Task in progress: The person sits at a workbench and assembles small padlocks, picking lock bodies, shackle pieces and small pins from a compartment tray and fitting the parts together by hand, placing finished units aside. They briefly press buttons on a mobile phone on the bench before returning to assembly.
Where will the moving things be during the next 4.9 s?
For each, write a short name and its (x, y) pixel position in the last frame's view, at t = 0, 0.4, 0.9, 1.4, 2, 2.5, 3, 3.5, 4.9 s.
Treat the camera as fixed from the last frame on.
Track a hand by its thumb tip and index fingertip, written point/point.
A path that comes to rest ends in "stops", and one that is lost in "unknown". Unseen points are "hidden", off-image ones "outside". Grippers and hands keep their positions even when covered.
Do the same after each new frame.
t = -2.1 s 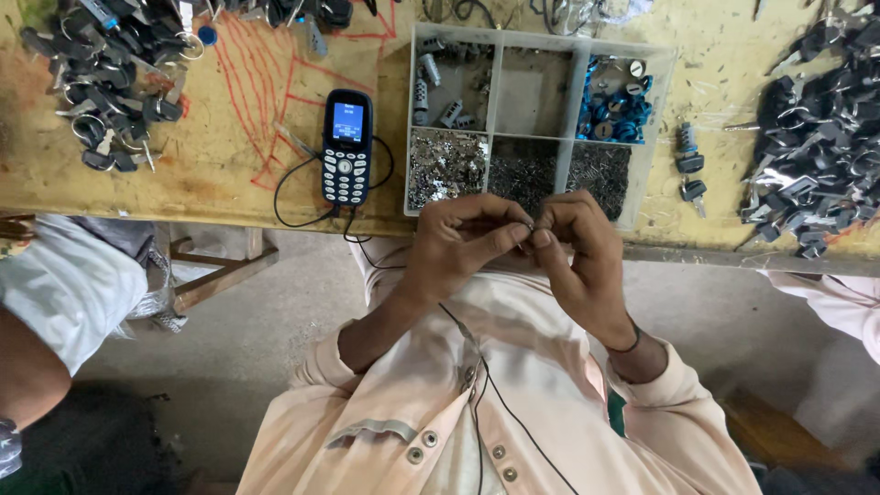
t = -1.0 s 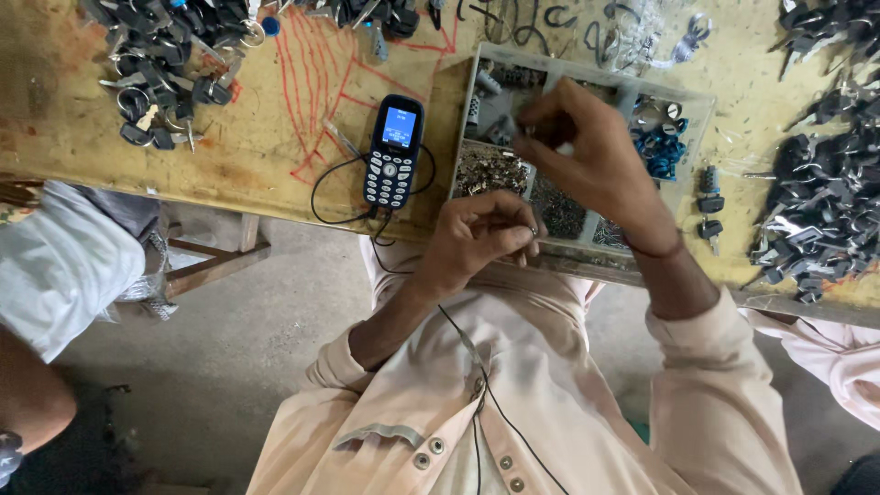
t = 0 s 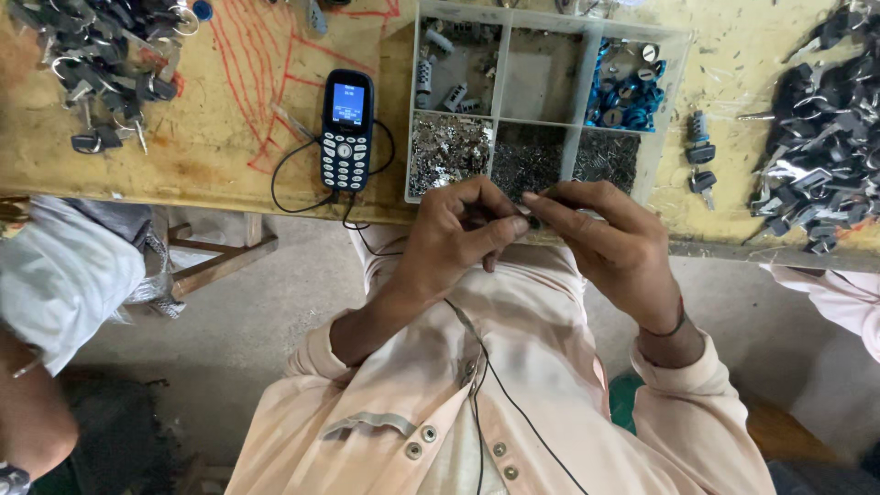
grey lock cylinder with black keys: (700, 154) (700, 154) (700, 154) (700, 154) (700, 154) (700, 154) (693, 158) (563, 199) hidden
grey lock cylinder: (531, 219) (529, 219) (529, 220) (530, 211) (545, 207) (536, 218) (515, 208) (525, 205) hidden
blue lock cap: hidden hidden hidden (649, 52) (581, 203) (553, 204) (522, 206) hidden hidden
left hand: (520, 226)/(508, 225) (517, 223)/(508, 223) (530, 229)/(525, 209) (528, 220)/(530, 207) (530, 237)/(539, 220) (527, 235)/(539, 202) (516, 214)/(524, 186) (515, 220)/(521, 189) (461, 185)/(451, 176)
right hand: (556, 225)/(533, 198) (546, 222)/(534, 197) (528, 221)/(534, 189) (662, 57)/(668, 59) (588, 210)/(586, 197) (538, 218)/(546, 191) (683, 184)/(711, 178) (546, 192)/(605, 195) (524, 182)/(536, 170)

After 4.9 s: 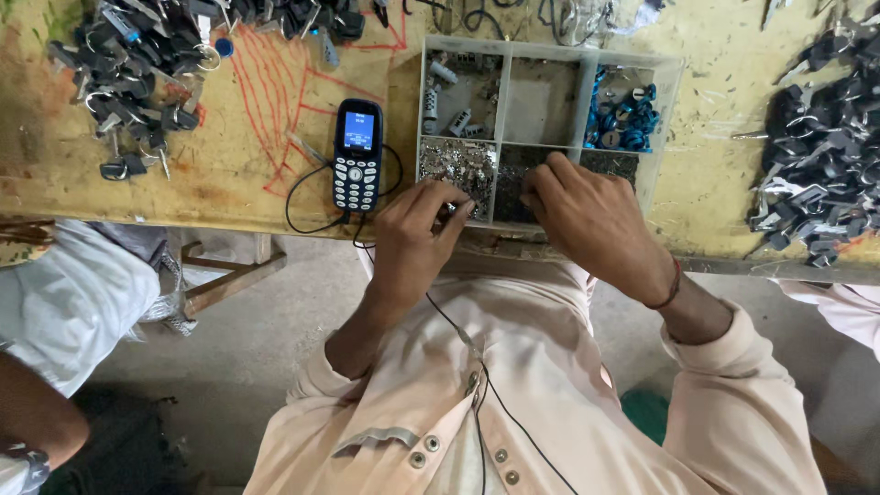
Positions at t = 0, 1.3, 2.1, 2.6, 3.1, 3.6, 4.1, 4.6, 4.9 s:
grey lock cylinder: (441, 71) (441, 71) (441, 71) (441, 71) (441, 71) (441, 71) (441, 71) (441, 71) (466, 122)
left hand: (468, 206)/(458, 198) (533, 212)/(538, 191) (522, 210)/(522, 202) (522, 215)/(525, 207) (536, 222)/(543, 216) (532, 232)/(539, 226) (524, 233)/(527, 229) (502, 231)/(511, 229) (482, 216)/(492, 212)
right hand: (529, 202)/(540, 190) (557, 207)/(549, 212) (549, 213)/(554, 189) (608, 211)/(618, 203) (558, 226)/(567, 219) (560, 233)/(553, 238) (543, 233)/(546, 225) (465, 99)/(474, 84) (476, 147)/(484, 110)

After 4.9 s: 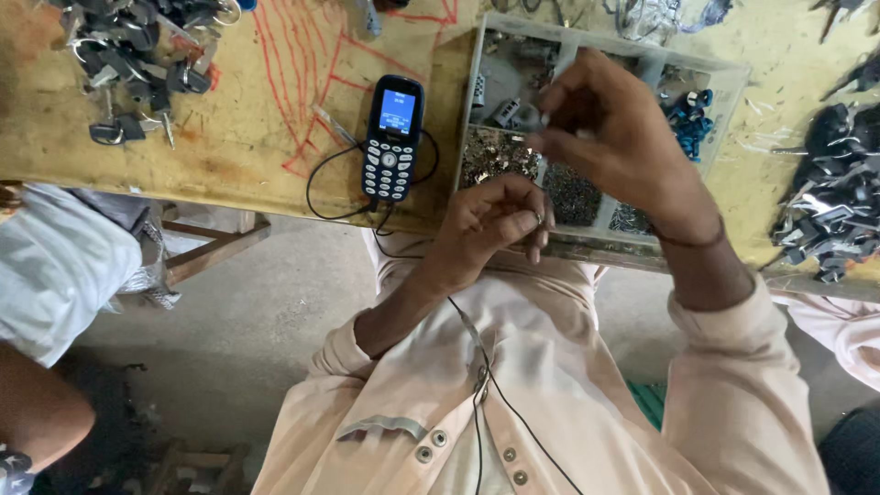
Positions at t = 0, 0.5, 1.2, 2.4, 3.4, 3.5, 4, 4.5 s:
grey lock cylinder: (527, 118) (574, 229) (585, 238) (567, 233) (570, 250) (566, 251) (550, 211) (602, 242)
blue lock cap: hidden hidden hidden (663, 84) (568, 250) (573, 251) (552, 212) (622, 206)
left hand: (529, 219)/(538, 215) (560, 233)/(553, 228) (576, 246)/(574, 223) (563, 239)/(571, 226) (562, 264)/(568, 250) (565, 259)/(580, 239) (552, 221)/(567, 197) (587, 243)/(612, 222)
right hand: (530, 145)/(544, 106) (589, 228)/(585, 212) (581, 235)/(600, 205) (688, 73)/(693, 78) (586, 258)/(596, 224) (582, 259)/(585, 222) (855, 143)/(864, 141) (628, 247)/(632, 221)

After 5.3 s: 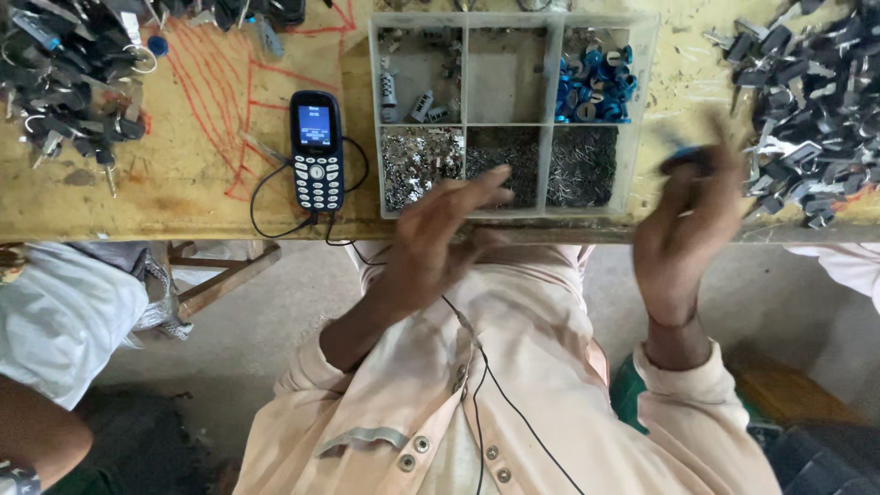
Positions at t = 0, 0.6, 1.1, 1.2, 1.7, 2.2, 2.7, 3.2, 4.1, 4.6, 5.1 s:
grey lock cylinder: (668, 140) (656, 113) stops
blue lock cap: (677, 147) (666, 124) stops
black keys on a ring: (690, 164) (682, 145) stops
left hand: (497, 227)/(497, 182) (438, 182)/(428, 176) (429, 188)/(420, 169) (429, 192)/(427, 175) (468, 198)/(471, 188) (449, 201)/(448, 185) (446, 221)/(452, 214) (454, 198)/(455, 192) (465, 197)/(466, 186) (455, 206)/(456, 194) (453, 207)/(454, 195)
right hand: (662, 168)/(685, 125) (491, 191)/(501, 177) (486, 192)/(495, 178) (486, 188)/(496, 176) (501, 186)/(504, 177) (473, 200)/(481, 187) (468, 230)/(478, 195) (571, 180)/(571, 159) (500, 220)/(508, 203) (483, 222)/(490, 212) (481, 222)/(489, 211)

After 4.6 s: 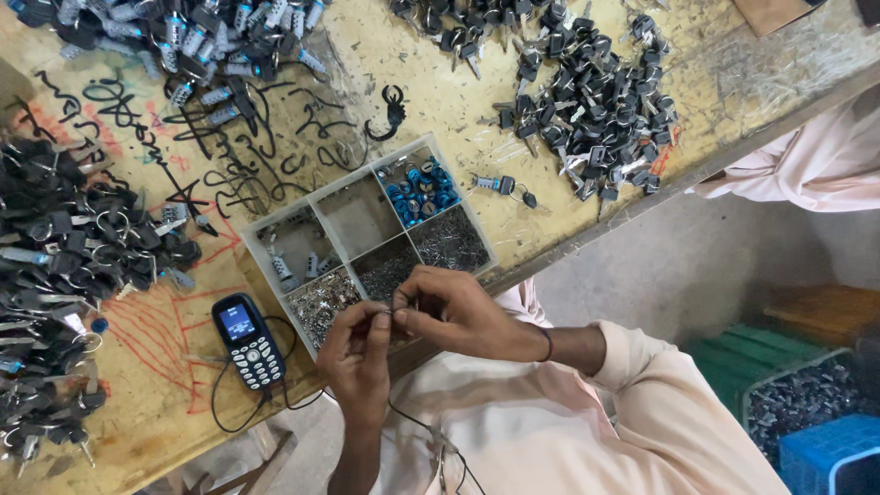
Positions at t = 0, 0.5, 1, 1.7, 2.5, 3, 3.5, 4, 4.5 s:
grey lock cylinder: (312, 264) (312, 264) (312, 264) (312, 264) (312, 264) (312, 264) (355, 276) (399, 287) (388, 305)
left hand: (382, 319)/(379, 310) (378, 321)/(375, 311) (377, 322)/(373, 313) (374, 324)/(373, 315) (375, 326)/(375, 317) (390, 307)/(394, 302) (399, 315)/(403, 309) (387, 299)/(388, 299) (388, 304)/(386, 312)
right hand: (398, 322)/(402, 311) (397, 322)/(400, 311) (394, 323)/(397, 311) (391, 321)/(394, 312) (398, 333)/(380, 320) (399, 259)/(389, 244) (325, 249)/(297, 248) (418, 280)/(387, 273) (430, 289)/(385, 286)

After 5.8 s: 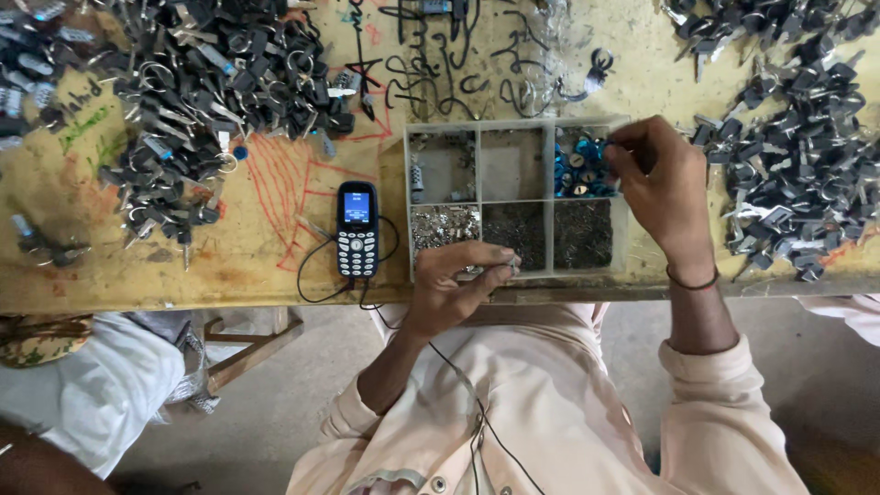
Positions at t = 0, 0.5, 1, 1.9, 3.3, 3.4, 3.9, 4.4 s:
grey lock cylinder: (644, 190) (644, 190) (644, 190) (639, 207) (659, 198) (596, 220) (551, 228) (551, 238)
blue lock cap: (654, 198) (654, 198) (654, 198) hidden (658, 204) (641, 210) (552, 239) (539, 248)
black keys on a ring: (671, 214) (671, 214) (671, 214) (677, 222) (649, 243) (588, 255) (570, 262) (525, 273)
grey lock cylinder: (512, 261) (526, 259) (518, 276) (471, 253) (512, 279) (525, 285) hidden hidden
blue lock cap: (602, 146) (575, 247) (538, 249) (478, 252) (520, 279) (533, 285) hidden hidden
left hand: (505, 269)/(506, 258) (512, 279)/(524, 265) (508, 289)/(518, 263) (481, 255)/(477, 242) (518, 286)/(519, 267) (527, 289)/(528, 269) (492, 290)/(501, 274) (478, 290)/(478, 268)
right hand: (604, 154)/(612, 135) (591, 253)/(578, 234) (526, 291)/(527, 250) (665, 220)/(678, 203) (637, 247)/(652, 226) (560, 264)/(591, 243) (525, 293)/(545, 274) (482, 318)/(509, 246)

